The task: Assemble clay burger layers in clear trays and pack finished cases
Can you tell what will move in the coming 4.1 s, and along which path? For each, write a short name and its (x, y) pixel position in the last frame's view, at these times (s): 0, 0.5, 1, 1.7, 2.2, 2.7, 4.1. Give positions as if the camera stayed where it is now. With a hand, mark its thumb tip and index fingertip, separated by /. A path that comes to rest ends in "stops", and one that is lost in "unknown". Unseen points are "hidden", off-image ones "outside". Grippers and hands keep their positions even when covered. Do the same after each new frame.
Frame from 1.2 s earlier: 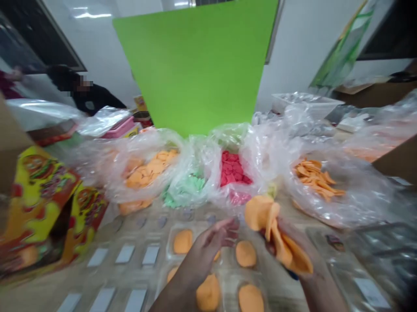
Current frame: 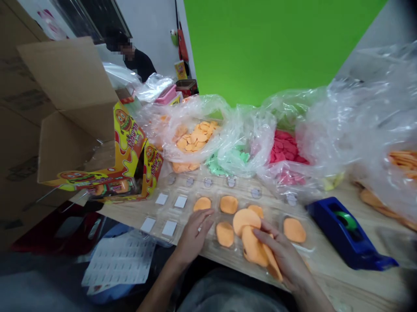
orange clay disc: (246, 222) (197, 225) (200, 236) (193, 235) stops
orange clay disc: hidden hidden (236, 239) (184, 199) stops
orange clay disc: hidden hidden hidden (251, 258) (249, 245) (227, 231) hidden
bunch of orange clay discs: (259, 245) (258, 256) (251, 256) hidden hidden hidden hidden
left hand: (213, 221)/(217, 212) (193, 237)/(200, 233) (207, 247)/(205, 230) (179, 199)/(182, 194) (187, 204)/(188, 201) (216, 224)/(222, 222) unknown
right hand: (255, 229)/(248, 219) (251, 232)/(247, 227) (242, 226)/(237, 218) (241, 227)/(239, 221) (246, 214)/(239, 212) (257, 207)/(232, 200) outside

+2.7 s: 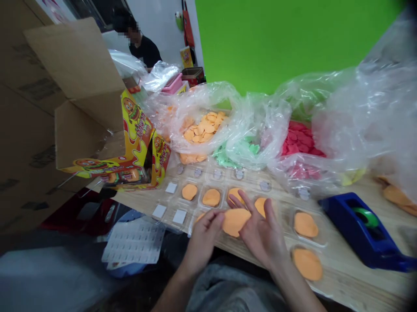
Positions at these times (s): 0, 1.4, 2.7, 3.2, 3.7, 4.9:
orange clay disc: (236, 222) hidden hidden hidden hidden (180, 217)
small stack of orange clay discs: hidden hidden outside outside outside (291, 219)
right hand: (269, 199)/(242, 192) outside outside outside outside (294, 216)/(285, 207)

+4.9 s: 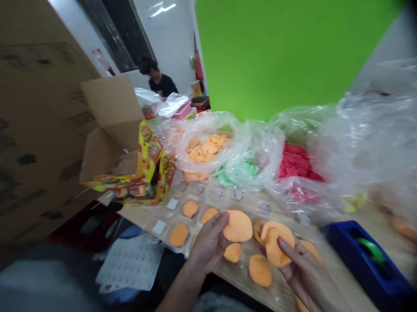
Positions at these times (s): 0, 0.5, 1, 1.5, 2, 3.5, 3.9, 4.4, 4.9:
orange clay disc: (237, 226) (173, 202) stops
orange clay disc: hidden hidden hidden (231, 234) (223, 243) (164, 224) (164, 228) (163, 227) (150, 225)
small stack of orange clay discs: (278, 243) (283, 245) (270, 240) (244, 228) (241, 236) (251, 238) (242, 237) (235, 244) (127, 245)
left hand: (226, 215)/(232, 217) (174, 205)/(175, 204) (177, 213)/(181, 209) (228, 242)/(228, 228) (219, 238)/(221, 231) (160, 233)/(165, 224) (159, 237)/(166, 231) (162, 228)/(162, 224) (127, 240)/(128, 241)
right hand: (281, 239)/(274, 230) (281, 245)/(281, 238) (270, 238)/(269, 231) (243, 236)/(241, 222) (232, 243)/(236, 220) (249, 239)/(243, 228) (260, 228)/(241, 226) (237, 241)/(233, 233) (154, 228)/(150, 229)

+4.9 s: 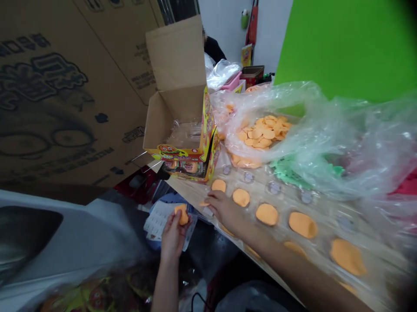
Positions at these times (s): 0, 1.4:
left hand: (182, 211)/(182, 211) outside

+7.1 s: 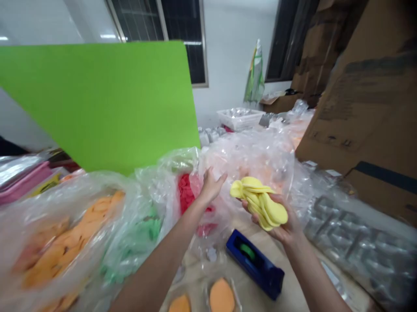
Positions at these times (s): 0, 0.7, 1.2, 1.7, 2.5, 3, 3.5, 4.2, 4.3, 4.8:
stack of yellow clay discs: (261, 203) outside outside outside outside outside outside outside outside outside
left hand: (227, 172)/(222, 166) outside outside/(185, 298) (193, 305)/(200, 289) outside (193, 305)/(200, 295) outside outside outside outside
right hand: (267, 193)/(252, 184) outside (266, 306)/(243, 281) outside/(218, 310) outside/(264, 289) outside/(235, 302) outside/(232, 301) outside/(295, 306) outside/(288, 302) outside/(209, 300)

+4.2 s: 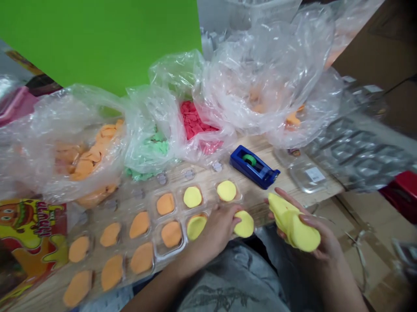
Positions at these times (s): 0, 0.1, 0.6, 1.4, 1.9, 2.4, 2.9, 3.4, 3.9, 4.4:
stack of yellow clay discs: (293, 224) (288, 222) (217, 215) (209, 220) (190, 222) (213, 211) (191, 224) (194, 217) (177, 226) (159, 246)
yellow clay disc: hidden hidden hidden hidden hidden (168, 235) (163, 245) (157, 246) (157, 246) hidden
yellow clay disc: hidden hidden hidden hidden hidden hidden hidden (110, 230) (112, 240) (112, 240)
left hand: (241, 221)/(246, 213) (238, 218)/(242, 210) (217, 229)/(217, 213) (159, 206)/(161, 201) (185, 238)/(189, 226) (165, 248)/(173, 243) (174, 248)/(176, 236) (123, 233)/(125, 228) (139, 241)/(143, 227) (144, 241)/(151, 233)
right hand: (297, 216)/(281, 191) (292, 216)/(276, 189) (220, 192)/(213, 187) (203, 203)/(201, 193) (193, 198)/(190, 189) (211, 193)/(210, 185) (193, 202)/(190, 194) (188, 207)/(195, 192) (182, 206)/(180, 195) (150, 242)/(163, 207)

